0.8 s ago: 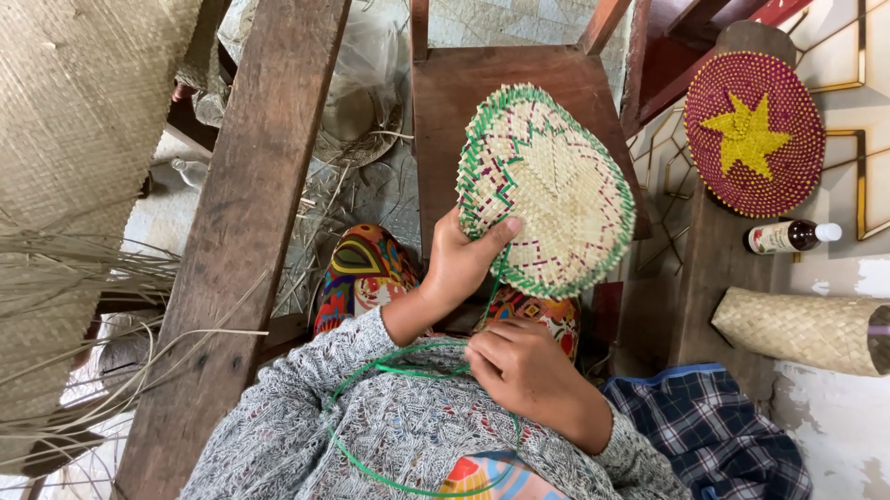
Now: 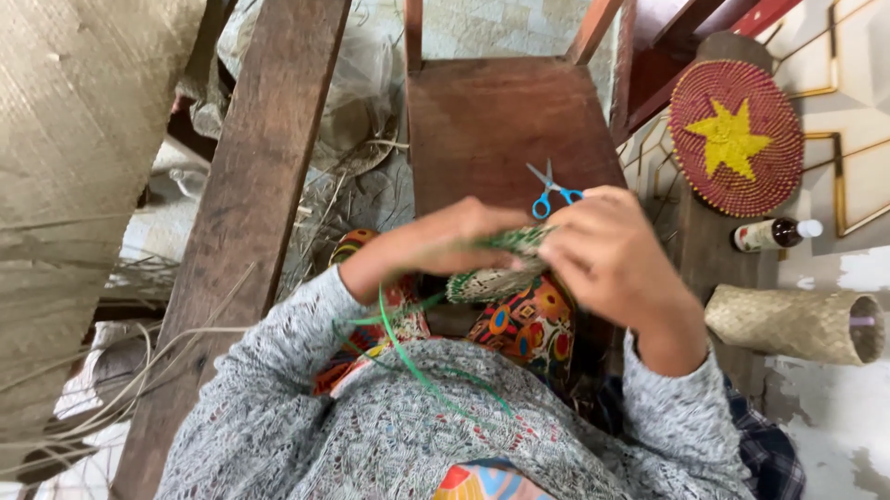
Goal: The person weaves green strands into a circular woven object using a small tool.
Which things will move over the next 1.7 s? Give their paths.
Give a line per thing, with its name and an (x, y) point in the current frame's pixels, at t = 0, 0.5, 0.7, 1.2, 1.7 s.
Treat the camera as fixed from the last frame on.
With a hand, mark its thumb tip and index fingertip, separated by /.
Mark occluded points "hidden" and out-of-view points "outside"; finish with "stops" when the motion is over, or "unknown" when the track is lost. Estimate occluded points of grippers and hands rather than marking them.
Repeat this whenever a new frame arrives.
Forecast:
round woven straw mat with green trim: (501, 264) (527, 245) (523, 241) (517, 264) (501, 268)
long green weaving strand: (398, 347) (464, 268) (453, 268) (531, 291) (510, 309)
left hand: (519, 260)/(531, 241) (441, 187)/(497, 179) (471, 231)/(499, 194) (499, 239)/(510, 221) (494, 240)/(502, 217)
right hand: (546, 245)/(550, 257) (590, 215)/(599, 224) (579, 222)/(585, 231) (563, 210)/(567, 223) (548, 194)/(547, 201)

